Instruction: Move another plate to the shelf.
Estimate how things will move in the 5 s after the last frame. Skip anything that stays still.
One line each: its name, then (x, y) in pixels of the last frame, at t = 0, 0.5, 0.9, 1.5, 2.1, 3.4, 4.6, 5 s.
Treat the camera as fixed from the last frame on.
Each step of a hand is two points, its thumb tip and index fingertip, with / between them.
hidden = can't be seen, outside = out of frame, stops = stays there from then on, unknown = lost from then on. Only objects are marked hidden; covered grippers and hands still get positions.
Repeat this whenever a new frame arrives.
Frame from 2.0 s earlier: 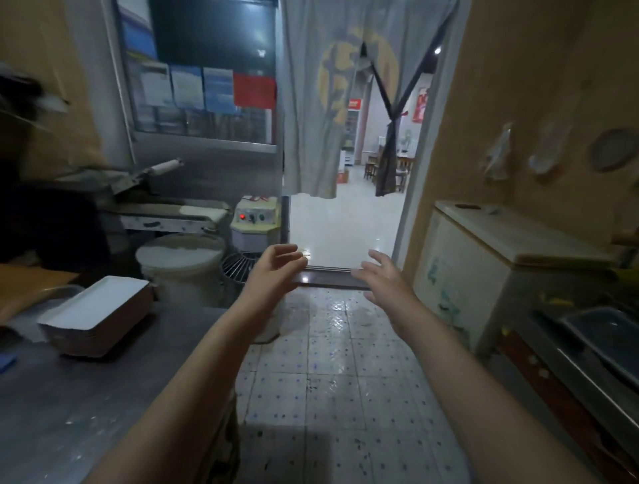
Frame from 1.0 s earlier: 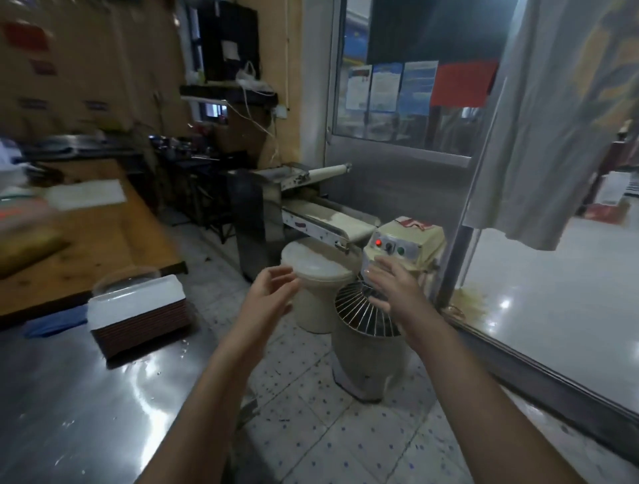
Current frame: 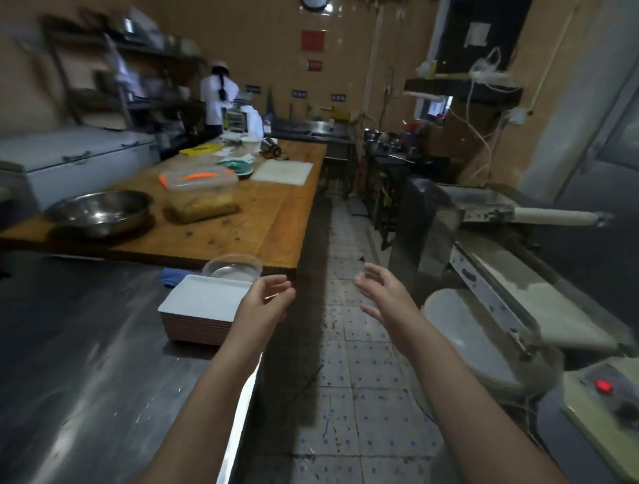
stack of red-and-white rectangular plates: (207, 309) (207, 309) (207, 309) (217, 314) (215, 317) (208, 337) (208, 345) (211, 339)
left hand: (292, 287)/(290, 276) (277, 283)/(275, 274) (230, 291)/(226, 285) (207, 316)/(183, 322) (211, 319)/(190, 324) (200, 336)/(177, 342) (198, 331)/(168, 335) (209, 326)/(182, 332)
right hand: (354, 274)/(362, 262) (303, 251)/(298, 242) (255, 259)/(251, 252) (227, 280)/(229, 278) (231, 285)/(225, 286) (224, 309)/(217, 311) (213, 325)/(195, 313) (210, 312)/(190, 302)

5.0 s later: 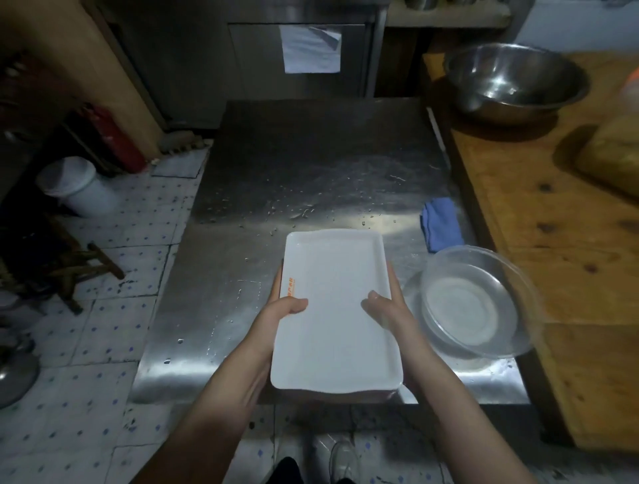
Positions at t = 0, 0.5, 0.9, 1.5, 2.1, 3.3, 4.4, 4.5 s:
stack of red-and-white rectangular plates: (336, 313) (199, 258) outside outside outside outside outside outside
left hand: (307, 310)/(310, 276) (136, 236)/(159, 201) outside outside outside outside outside outside
right hand: (362, 297)/(374, 260) (219, 193)/(266, 140) outside outside outside outside outside outside

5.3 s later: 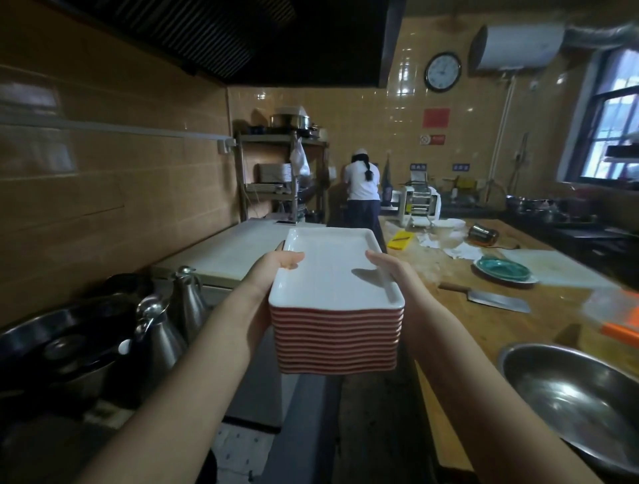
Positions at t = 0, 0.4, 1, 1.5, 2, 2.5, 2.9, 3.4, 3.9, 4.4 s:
stack of red-and-white rectangular plates: (336, 299) (340, 248) (351, 211) (359, 200) (354, 190) (352, 186) (357, 182) (352, 183) (347, 180) (344, 176)
left hand: (305, 257)/(316, 253) (323, 222)/(330, 218) (340, 196)/(344, 195) (350, 188)/(352, 189) (346, 181)/(349, 181) (346, 178)/(347, 179) (351, 176)/(353, 176) (348, 175)/(347, 179) (342, 174)/(344, 176) (338, 172)/(340, 172)
right hand: (361, 253)/(348, 255) (355, 220)/(349, 224) (362, 194)/(359, 196) (368, 186)/(366, 188) (360, 179)/(358, 180) (358, 176)/(356, 178) (362, 173)/(360, 175) (358, 174)/(355, 175) (351, 173)/(349, 173) (347, 170)/(346, 171)

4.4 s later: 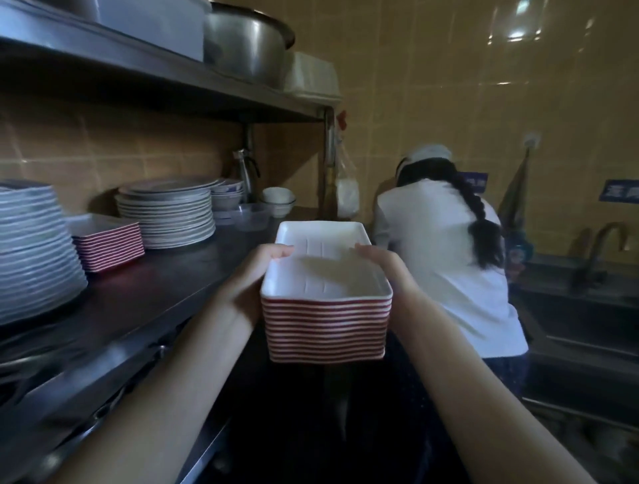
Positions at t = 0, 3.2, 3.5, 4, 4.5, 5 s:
stack of red-and-white rectangular plates: (326, 291) (112, 207) (111, 206) (112, 204) (109, 205) (96, 208)
left hand: (292, 253)/(304, 256) (102, 179)/(78, 188) (112, 196)/(78, 184) (118, 213)/(81, 195) (109, 215)/(80, 200) (95, 222)/(68, 209)
right hand: (352, 251)/(340, 256) (111, 183)/(114, 191) (122, 167)/(112, 191) (132, 224)/(123, 199) (128, 219)/(120, 205) (114, 228)/(112, 210)

